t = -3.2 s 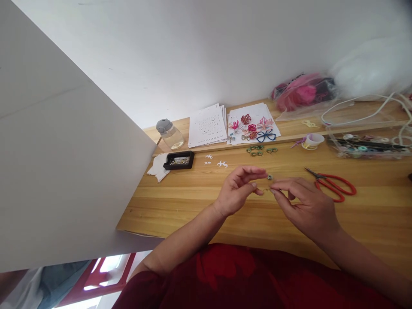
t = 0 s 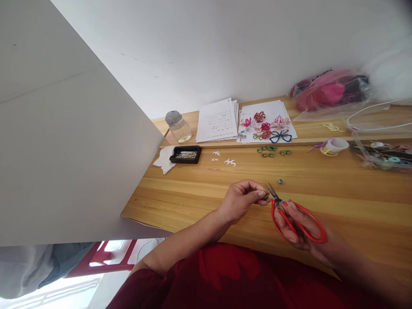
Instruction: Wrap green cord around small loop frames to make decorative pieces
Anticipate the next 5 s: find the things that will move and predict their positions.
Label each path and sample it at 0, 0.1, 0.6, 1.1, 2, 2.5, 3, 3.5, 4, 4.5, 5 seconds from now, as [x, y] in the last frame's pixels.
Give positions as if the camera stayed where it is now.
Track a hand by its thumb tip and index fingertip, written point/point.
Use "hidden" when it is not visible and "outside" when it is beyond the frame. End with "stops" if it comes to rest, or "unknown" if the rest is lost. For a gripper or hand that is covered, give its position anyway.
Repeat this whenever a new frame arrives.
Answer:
red-handled scissors: [290, 215] [290, 215] [308, 197] [339, 193] [329, 192] stops
green cord-wrapped loop: [266, 196] [266, 196] [256, 186] [256, 179] [257, 176] [256, 178] [259, 182] [257, 178] [257, 181] [257, 181] [248, 173]
left hand: [271, 191]/[264, 193] [272, 191]/[264, 193] [258, 180]/[253, 183] [255, 171]/[254, 177] [252, 173]/[256, 181] [257, 178]/[254, 181] [260, 183]/[257, 184] [258, 180]/[255, 181] [259, 184]/[256, 184] [259, 183]/[256, 183] [249, 172]/[246, 176]
right hand: [285, 204]/[281, 227] [284, 205]/[285, 229] [299, 201]/[308, 202] [327, 193]/[328, 193] [262, 187]/[251, 184] [261, 178]/[262, 174] [260, 180]/[262, 183] [260, 174]/[262, 177] [257, 178]/[259, 181] [258, 178]/[258, 177] [247, 181]/[250, 183]

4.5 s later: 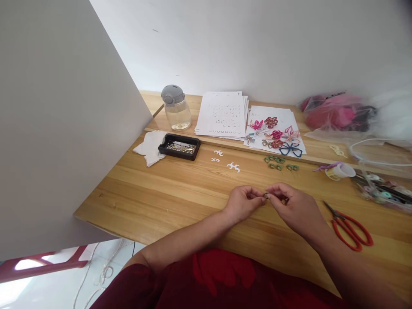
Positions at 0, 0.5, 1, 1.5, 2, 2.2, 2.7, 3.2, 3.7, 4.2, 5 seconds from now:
green cord-wrapped loop: [266, 196] [260, 186] [266, 188] [263, 194] [266, 193] [266, 194] [263, 196] stops
left hand: [267, 199]/[262, 198] [265, 188]/[255, 189] unknown
right hand: [270, 194]/[267, 192] [259, 196]/[258, 197] [260, 198]/[269, 206] [259, 204]/[269, 211] [261, 200]/[270, 209] [262, 201]/[272, 210] [260, 201]/[267, 209] [263, 196]/[267, 199] [267, 199]/[269, 202] [266, 200]/[268, 201] [262, 200]/[266, 202]

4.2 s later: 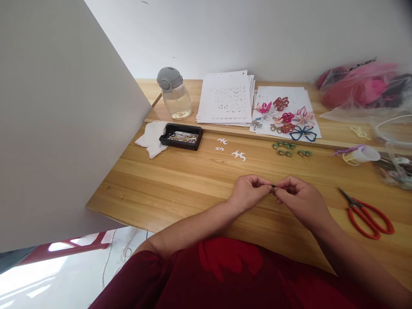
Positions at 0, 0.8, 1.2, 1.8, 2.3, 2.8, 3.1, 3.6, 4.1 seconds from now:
green cord-wrapped loop: [273, 187] [272, 186] [275, 185] [276, 185] [274, 182] [276, 181] [276, 180] [278, 182] [276, 178]
right hand: [275, 188]/[277, 190] [270, 189]/[274, 190] [271, 186]/[277, 187] [274, 184]/[278, 184] [279, 178]/[277, 179] [278, 179]/[276, 181] [276, 178]/[275, 183] [276, 177]/[276, 181] [279, 172]/[274, 176]

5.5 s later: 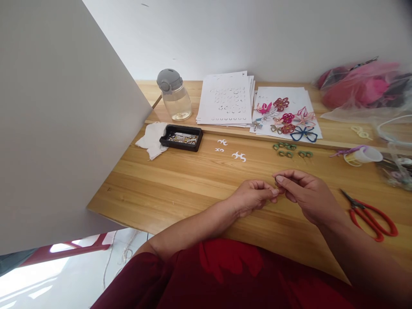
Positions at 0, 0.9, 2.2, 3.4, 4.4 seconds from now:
green cord-wrapped loop: [277, 180] [277, 180] [283, 176] [294, 153] [295, 154]
left hand: [289, 190]/[274, 195] [288, 189]/[273, 194] [286, 190]/[270, 194] [280, 181]/[268, 189] [275, 178]/[265, 186]
right hand: [273, 176]/[274, 178] [272, 175]/[274, 178] [272, 184]/[278, 191] [296, 155]/[300, 163] [322, 186]/[316, 179]

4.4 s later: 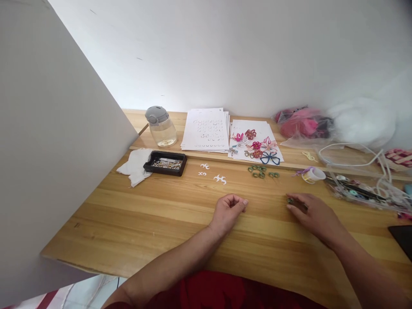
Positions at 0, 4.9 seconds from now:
small green thread spool: [290, 201] [293, 236]
left hand: [250, 199]/[243, 207] [281, 224]/[294, 232]
right hand: [289, 202]/[286, 197] [298, 248]/[291, 226]

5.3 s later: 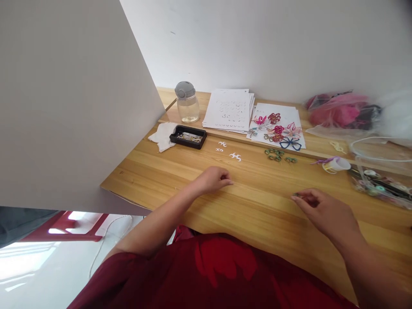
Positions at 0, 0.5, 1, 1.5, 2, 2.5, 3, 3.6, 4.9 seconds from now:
left hand: [233, 182]/[228, 184] [218, 170]/[215, 174] [216, 141]/[218, 139] [219, 146]/[224, 154] [216, 148]/[217, 148] [202, 153]/[199, 153] [193, 146]/[196, 148] [202, 150]/[198, 154] [219, 149]/[214, 153]
right hand: [294, 195]/[298, 196] [303, 191]/[309, 194] [299, 189]/[303, 191] [252, 185]/[251, 186] [236, 188]/[234, 187] [238, 184]/[237, 186] [238, 185]/[237, 185] [237, 183]/[236, 184] [237, 181]/[236, 183]

